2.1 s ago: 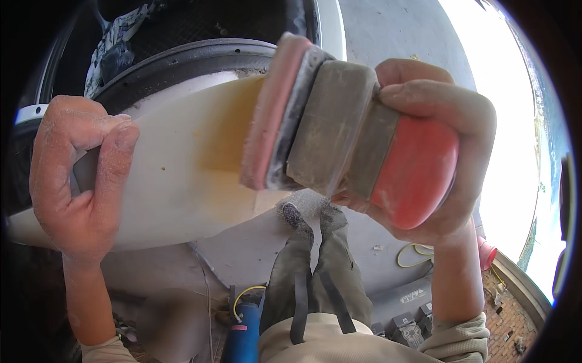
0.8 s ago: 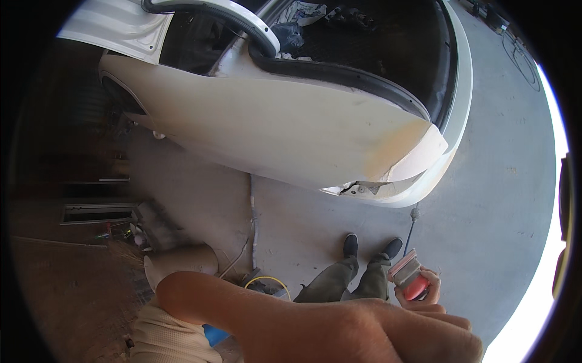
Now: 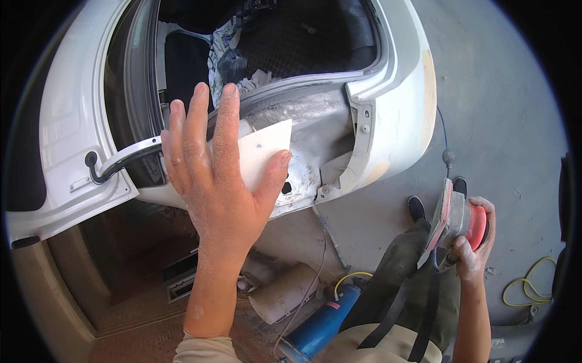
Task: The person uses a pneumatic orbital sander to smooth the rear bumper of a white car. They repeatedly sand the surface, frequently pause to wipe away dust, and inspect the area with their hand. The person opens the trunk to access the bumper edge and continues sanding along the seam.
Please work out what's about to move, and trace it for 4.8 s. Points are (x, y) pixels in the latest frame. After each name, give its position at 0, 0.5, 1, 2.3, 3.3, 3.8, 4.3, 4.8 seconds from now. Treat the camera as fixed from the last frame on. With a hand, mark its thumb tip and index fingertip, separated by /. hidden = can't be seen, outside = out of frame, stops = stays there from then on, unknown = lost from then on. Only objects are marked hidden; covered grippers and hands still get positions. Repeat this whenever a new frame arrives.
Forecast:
red and grey pneumatic sander: (457, 221) (366, 212) (336, 197) (289, 257) (248, 225) (229, 219) (231, 220) (254, 227)
left hand: (278, 154)/(237, 95) (285, 214)/(260, 161) (273, 219)/(274, 182) (214, 226)/(208, 178) (213, 286)/(244, 279) (213, 286)/(247, 271) (207, 289)/(236, 270) (217, 286)/(245, 276)
right hand: (456, 240)/(470, 202) (363, 234)/(384, 192) (327, 226)/(372, 176) (290, 264)/(280, 260) (289, 252)/(263, 230) (267, 252)/(236, 230) (257, 253)/(236, 231) (257, 248)/(248, 236)

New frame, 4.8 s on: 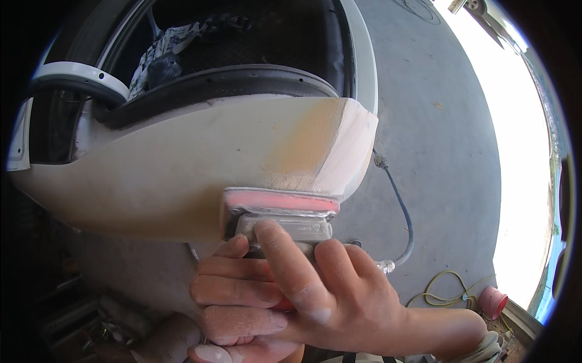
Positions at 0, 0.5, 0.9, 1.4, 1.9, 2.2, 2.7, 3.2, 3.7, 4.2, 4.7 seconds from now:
red and grey pneumatic sander: (280, 238) (283, 245) (318, 276) (344, 274) (324, 170) (325, 135) (353, 69) (337, 98) (288, 177) (279, 214) (288, 182)
left hand: (204, 352)/(260, 320) (219, 362)/(273, 323) outside/(298, 314) (204, 282)/(234, 256) (170, 193)/(185, 107) (166, 235)/(188, 190) (170, 231)/(193, 207) (169, 231)/(191, 212) (161, 233)/(183, 210) (151, 235)/(167, 209) (147, 223)/(115, 215)
right hand: (272, 274)/(272, 252) (283, 270)/(269, 258) (316, 295)/(349, 280) (322, 288)/(370, 273) (334, 242)/(350, 174) (342, 199)/(356, 94) (372, 158)/(389, 53) (368, 183)/(341, 76) (329, 191)/(267, 127) (288, 233)/(245, 210) (289, 232)/(268, 197)

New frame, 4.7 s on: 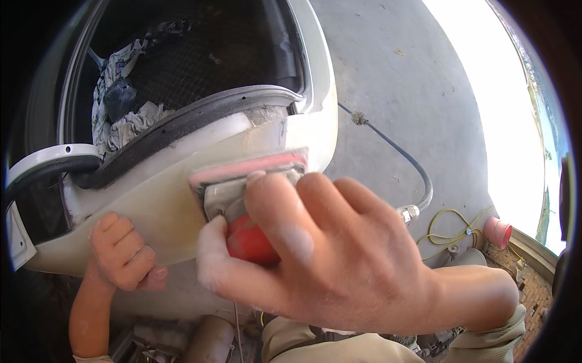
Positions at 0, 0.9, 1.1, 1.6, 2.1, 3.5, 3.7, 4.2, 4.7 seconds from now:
red and grey pneumatic sander: (247, 204) (252, 231) (289, 261) (331, 139) (310, 214) (370, 239) (379, 238) (357, 216) (325, 201)
left hand: (156, 257)/(128, 261) (160, 266)/(130, 253) (161, 269)/(127, 253) (162, 268)/(126, 256) (163, 269)/(125, 258) (267, 209)/(296, 153) (216, 227)/(242, 174) (210, 253)/(241, 233) (154, 246)/(153, 205)
right hand: (261, 238)/(235, 223) (275, 263)/(258, 263) (299, 273)/(286, 269) (320, 190)/(355, 119) (301, 234)/(325, 197) (357, 259)/(390, 231) (363, 259)/(397, 231) (338, 240)/(380, 211) (291, 233)/(353, 198)

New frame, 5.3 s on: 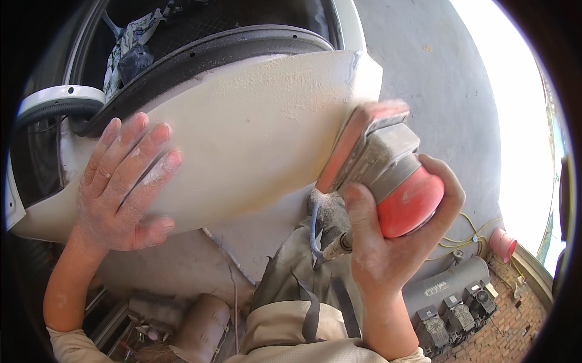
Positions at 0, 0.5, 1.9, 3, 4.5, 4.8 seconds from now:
red and grey pneumatic sander: (382, 165) (309, 228) (380, 213) (370, 190) (303, 216) (286, 228)
left hand: (165, 217)/(169, 156) (152, 211)/(152, 146) (254, 252)/(275, 217) (172, 223)/(175, 145) (166, 276)/(171, 184) (159, 278)/(160, 184)
right hand: (335, 190)/(423, 158) (302, 234)/(329, 230) (349, 230)/(403, 210) (340, 215)/(399, 186) (296, 240)/(310, 225) (290, 238)/(300, 227)

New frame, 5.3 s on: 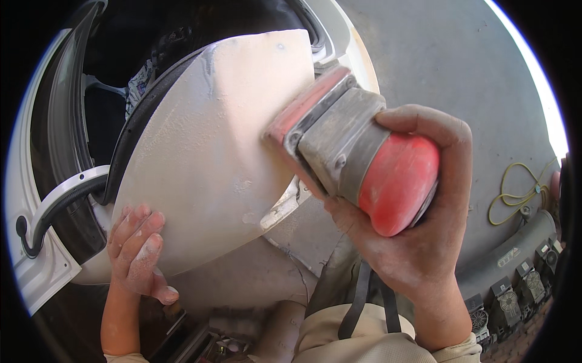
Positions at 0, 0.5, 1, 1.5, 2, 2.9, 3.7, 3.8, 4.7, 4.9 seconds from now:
red and grey pneumatic sander: (350, 150) (322, 200) (348, 57) (442, 187) (346, 178) (254, 256) (231, 272) (231, 276) (286, 254) (306, 202)
left hand: (176, 302)/(156, 234) (179, 300)/(160, 231) (220, 262)/(208, 200) (237, 236)/(255, 205) (246, 250)/(243, 222) (310, 283)/(319, 248) (303, 273)/(313, 235) (306, 276)/(318, 237) (318, 296)/(342, 252) (328, 273)/(347, 245)
right hand: (334, 212)/(374, 142) (322, 232)/(368, 166) (340, 110)/(405, 30) (425, 211)/(472, 170) (330, 213)/(394, 144) (278, 275)/(235, 280) (241, 298)/(200, 301) (244, 299)/(200, 303) (303, 286)/(276, 264) (313, 246)/(327, 200)

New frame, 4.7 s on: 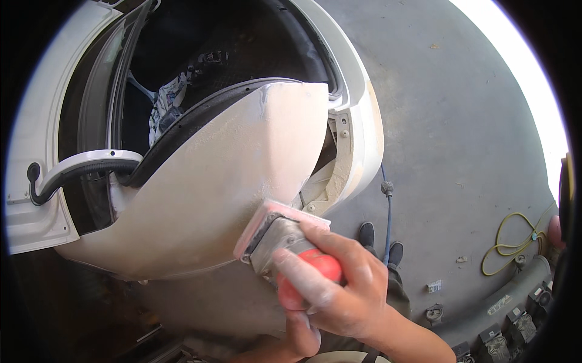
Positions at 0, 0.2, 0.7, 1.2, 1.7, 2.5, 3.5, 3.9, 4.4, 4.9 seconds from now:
red and grey pneumatic sander: (286, 250) (310, 208) (337, 189) (254, 258) (434, 160) (509, 266) outside outside outside outside
left hand: (307, 298)/(332, 267) (319, 278)/(337, 263) (348, 276)/(364, 252) (295, 279)/(289, 255) (376, 269)/(374, 210) (332, 188)/(335, 126) (364, 44)/(359, 50) outside outside outside
right hand: (294, 287)/(280, 249) (309, 250)/(326, 200) (327, 237)/(362, 163) (264, 279)/(227, 269) (418, 182)/(455, 151) (502, 277)/(519, 262) outside outside outside outside

